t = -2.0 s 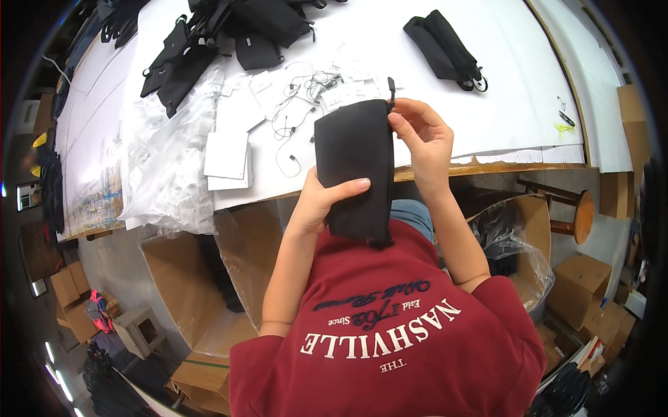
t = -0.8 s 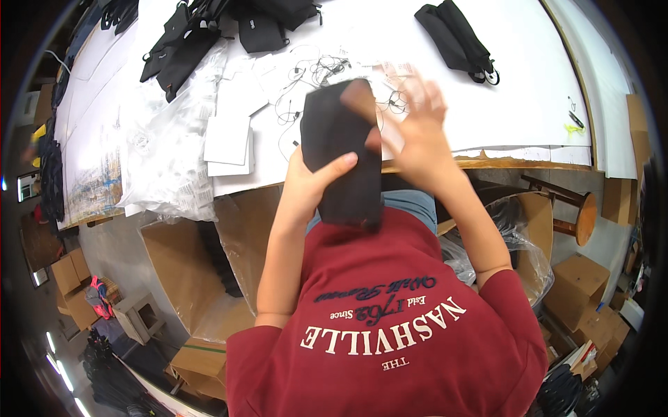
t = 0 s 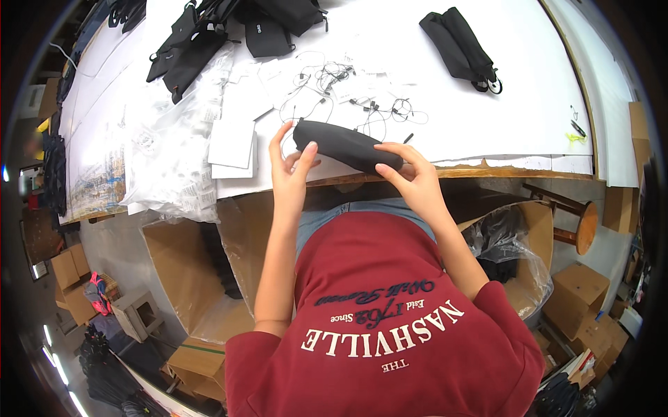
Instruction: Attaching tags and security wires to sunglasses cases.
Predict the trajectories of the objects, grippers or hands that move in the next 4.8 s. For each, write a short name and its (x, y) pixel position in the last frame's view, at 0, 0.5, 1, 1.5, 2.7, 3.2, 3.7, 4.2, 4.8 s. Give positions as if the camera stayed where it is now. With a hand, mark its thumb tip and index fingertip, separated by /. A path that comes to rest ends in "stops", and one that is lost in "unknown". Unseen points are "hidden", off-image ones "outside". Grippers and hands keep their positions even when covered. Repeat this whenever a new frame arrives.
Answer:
black zippered sunglasses case: (344, 146) (391, 106) (486, 45) stops
folded black and white hang tag: (231, 143) (231, 143) (231, 142) (230, 139) (260, 150) (284, 151) (319, 155) (327, 157) (349, 174)
thin black tag string with lock: hidden hidden hidden hidden (449, 121) (457, 103) (461, 127) (459, 126) (378, 157)
left hand: (306, 143)/(286, 131) (274, 132)/(275, 121) (234, 156)/(207, 145) (236, 150)/(209, 140) (283, 150)/(256, 138) (304, 157)/(276, 142) (339, 165)/(312, 141) (346, 167)/(322, 142) (359, 170)/(358, 155)
right hand: (381, 169)/(381, 149) (440, 115)/(439, 101) (494, 60)/(499, 64) (410, 86)/(415, 82) (460, 132)/(465, 127) (463, 112)/(469, 113) (470, 136)/(475, 134) (456, 126)/(460, 124) (382, 165)/(386, 157)

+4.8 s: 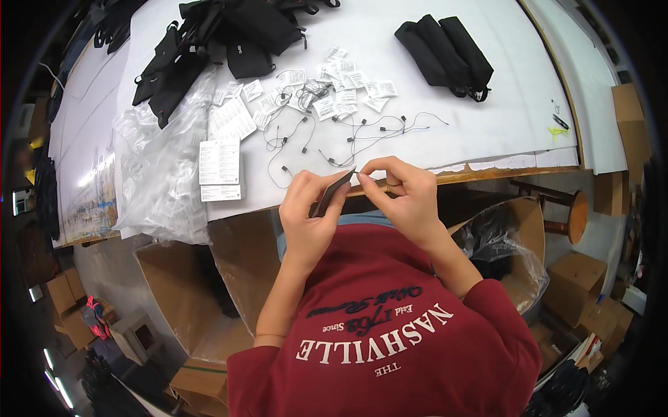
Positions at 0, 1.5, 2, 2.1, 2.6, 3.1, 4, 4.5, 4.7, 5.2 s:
black zippered sunglasses case: hidden hidden hidden hidden hidden (196, 19) (207, 27) (277, 97) (290, 113) (290, 125)
folded black and white hang tag: (333, 193) (334, 198) (339, 198) (340, 198) (340, 232) (336, 227) (355, 183) (322, 153) (325, 158) (335, 161)
thin black tag string with lock: (360, 173) (358, 177) (360, 176) (360, 176) (342, 195) (340, 187) (364, 171) (327, 136) (320, 154) (325, 160)
left hand: (343, 187)/(341, 172) (343, 194)/(343, 180) (350, 195)/(341, 191) (348, 197)/(341, 190) (336, 199)/(341, 198) (337, 190)/(342, 194) (204, 51)/(199, 56) (299, 142)/(301, 126) (312, 164)/(310, 151) (298, 175)/(299, 171)
right hand: (364, 180)/(368, 173) (363, 184)/(368, 179) (357, 179)/(367, 177) (355, 178)/(365, 176) (346, 200)/(354, 196) (342, 194)/(348, 190) (365, 175)/(366, 176) (332, 146)/(334, 143) (326, 163)/(325, 156) (353, 159)/(355, 152)

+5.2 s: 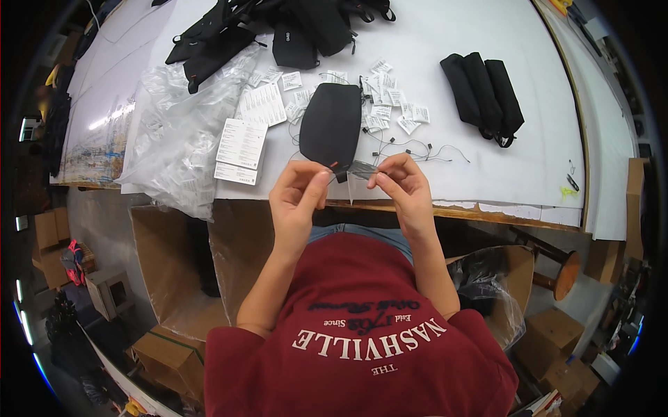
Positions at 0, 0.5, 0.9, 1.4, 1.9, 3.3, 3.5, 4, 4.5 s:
black zippered sunglasses case: (331, 125) (331, 125) (331, 125) (331, 125) (328, 145) (376, 207) (387, 234) (394, 215) (370, 221)
folded black and white hang tag: (360, 173) (369, 196) (367, 194) (370, 179) (381, 204) (488, 172) (467, 164) (375, 196) hidden
thin black tag string with lock: (353, 170) (365, 183) (363, 184) (372, 177) (378, 179) (443, 193) (444, 208) hidden hidden
left hand: (324, 177)/(325, 174) (357, 192)/(357, 190) (355, 194)/(352, 192) (348, 160)/(360, 148) (310, 134)/(318, 128) (339, 224)/(338, 213) (359, 256)/(353, 244) (367, 229)/(368, 214) (358, 132)/(353, 121)
right hand: (378, 176)/(382, 169) (374, 177)/(370, 181) (370, 178)/(368, 180) (378, 173)/(380, 176) (404, 190)/(410, 174) (497, 167)/(489, 163) (474, 159)/(463, 168) (388, 204)/(400, 206) (388, 245)/(392, 230)

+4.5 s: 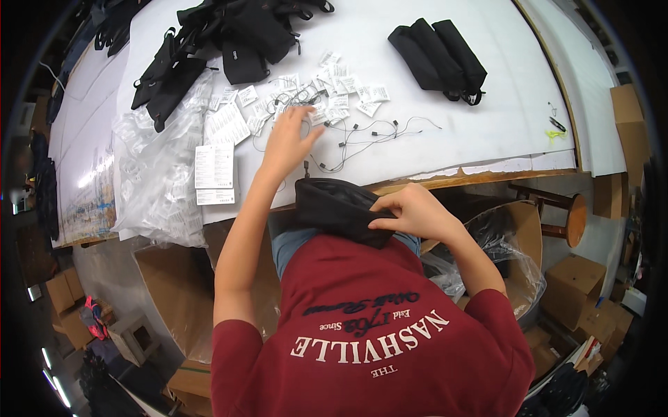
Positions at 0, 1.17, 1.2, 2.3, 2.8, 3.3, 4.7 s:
black zippered sunglasses case: (340, 210) (295, 152) (296, 152) (301, 161) (294, 149) (280, 190) (430, 74)
left hand: (321, 127)/(314, 118) (311, 161)/(301, 142) (310, 161)/(299, 141) (297, 155)/(312, 147) (271, 151)/(291, 138) (257, 179)/(259, 178) (236, 158)/(229, 145)
right hand: (374, 229)/(376, 214) (377, 169)/(375, 169) (383, 165)/(378, 169) (347, 212)/(352, 206) (372, 193)/(381, 168) (333, 248)/(311, 252) (474, 101)/(476, 91)

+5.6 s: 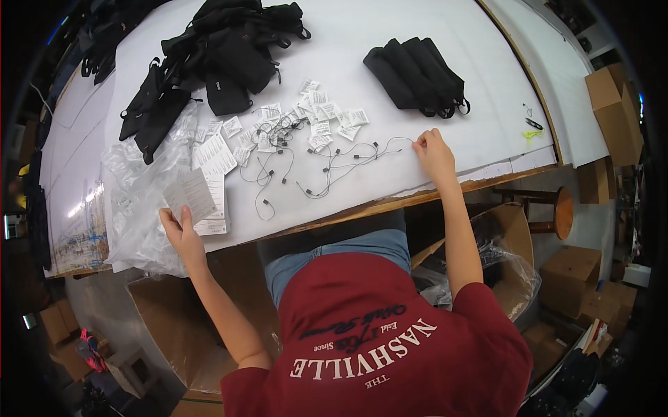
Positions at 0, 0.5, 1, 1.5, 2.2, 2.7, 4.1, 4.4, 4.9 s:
black zippered sunglasses case: (161, 121) (161, 121) (161, 121) (161, 121) (161, 121) (161, 121) (209, 152) (246, 179) (255, 189)
folded black and white hang tag: (189, 196) (258, 208) (298, 217) (300, 221) (299, 225) (310, 244) (303, 191) (300, 208) (288, 241)
thin black tag string with lock: (403, 142) (410, 114) (323, 182) (325, 186) (329, 190) (330, 211) (319, 175) (290, 191) (296, 224)
left hand: (185, 205)/(182, 213) (279, 213)/(250, 195) (313, 210)/(293, 194) (311, 219)/(295, 195) (317, 220)/(313, 207) (301, 223)/(317, 222) (241, 163)/(230, 165) (284, 207)/(274, 206) (284, 226)/(285, 221)
right hand: (414, 145)/(422, 142) (410, 107)/(411, 101) (326, 202)/(327, 174) (330, 208)/(330, 176) (335, 207)/(338, 179) (335, 217)/(337, 213) (321, 186)/(319, 184) (295, 196)/(294, 192) (301, 225)/(298, 223)

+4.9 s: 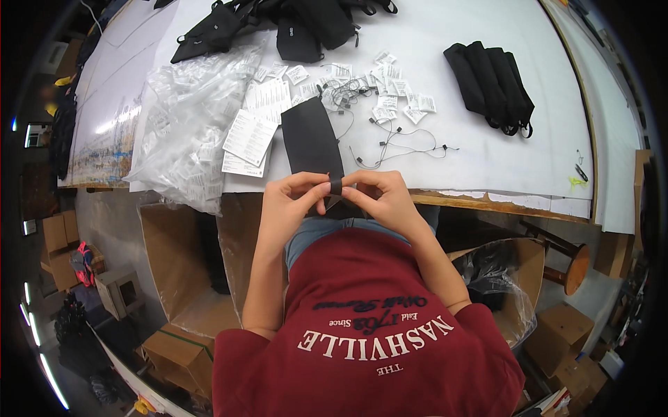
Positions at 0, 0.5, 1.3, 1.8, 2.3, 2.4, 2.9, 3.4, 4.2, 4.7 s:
black zippered sunglasses case: (312, 140) (319, 141) (319, 141) (319, 141) (357, 131) (352, 132) (351, 134) (367, 131) (392, 183) (386, 211)
folded black and white hang tag: (334, 202) (355, 195) (372, 196) (369, 198) (441, 163) (435, 155) (426, 160) (485, 189) (479, 132) hidden
thin black tag string with lock: (341, 188) (354, 175) (368, 178) (369, 185) (425, 156) (416, 148) (416, 134) (450, 150) (448, 165) hidden
left hand: (329, 187)/(330, 181) (310, 170)/(310, 167) (359, 183)/(356, 178) (362, 188)/(358, 177) (331, 138)/(335, 126) (329, 144)/(337, 133) (332, 143)/(336, 134) (346, 133)/(349, 124) (362, 193)/(366, 187) (366, 224)/(371, 218)
right hand: (346, 191)/(343, 188) (371, 174)/(373, 168) (373, 174)/(374, 180) (376, 185)/(384, 193) (460, 165)/(458, 176) (455, 170)/(452, 171) (421, 175)/(421, 157) (482, 168)/(479, 151) (477, 137)/(465, 151) (394, 225)/(403, 220)

